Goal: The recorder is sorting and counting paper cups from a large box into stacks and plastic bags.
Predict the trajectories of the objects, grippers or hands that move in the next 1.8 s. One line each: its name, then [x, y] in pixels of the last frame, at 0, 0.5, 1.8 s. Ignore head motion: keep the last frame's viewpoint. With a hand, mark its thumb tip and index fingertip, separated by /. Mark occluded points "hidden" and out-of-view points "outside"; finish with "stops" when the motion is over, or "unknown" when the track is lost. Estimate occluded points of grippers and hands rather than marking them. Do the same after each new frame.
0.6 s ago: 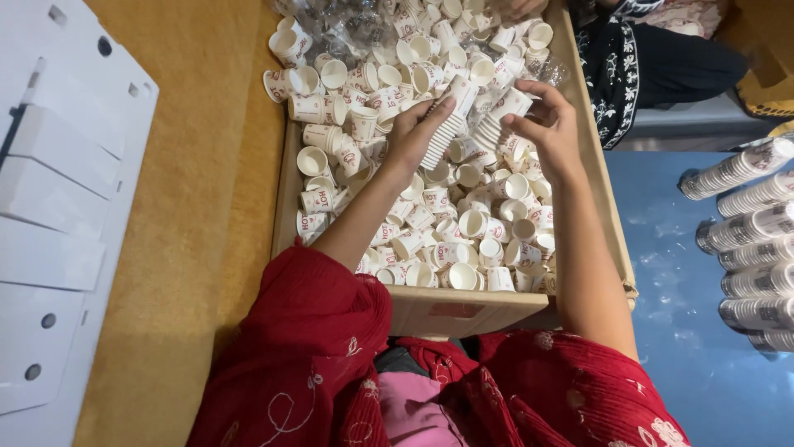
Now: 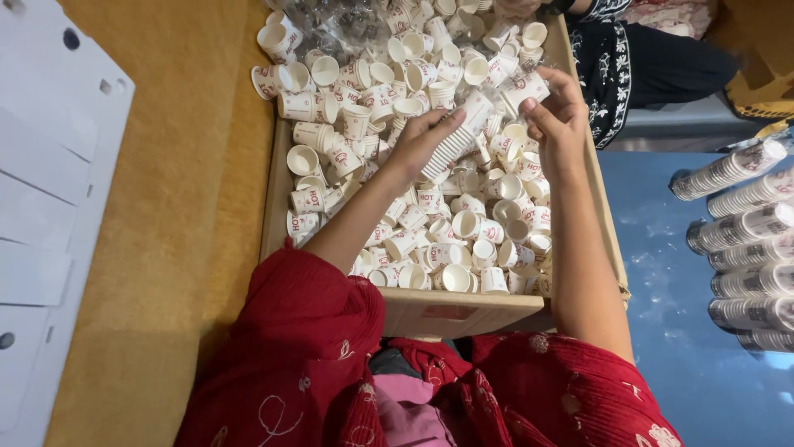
long stack of white paper cups: [457, 135] [451, 152] [453, 139]
short stack of white paper cups: [524, 94] [480, 112] [470, 105]
left hand: [459, 109]/[467, 123] [466, 124]/[470, 137] [458, 111]/[462, 134]
right hand: [526, 102]/[543, 71] [489, 118]/[484, 105] [505, 128]/[505, 120]

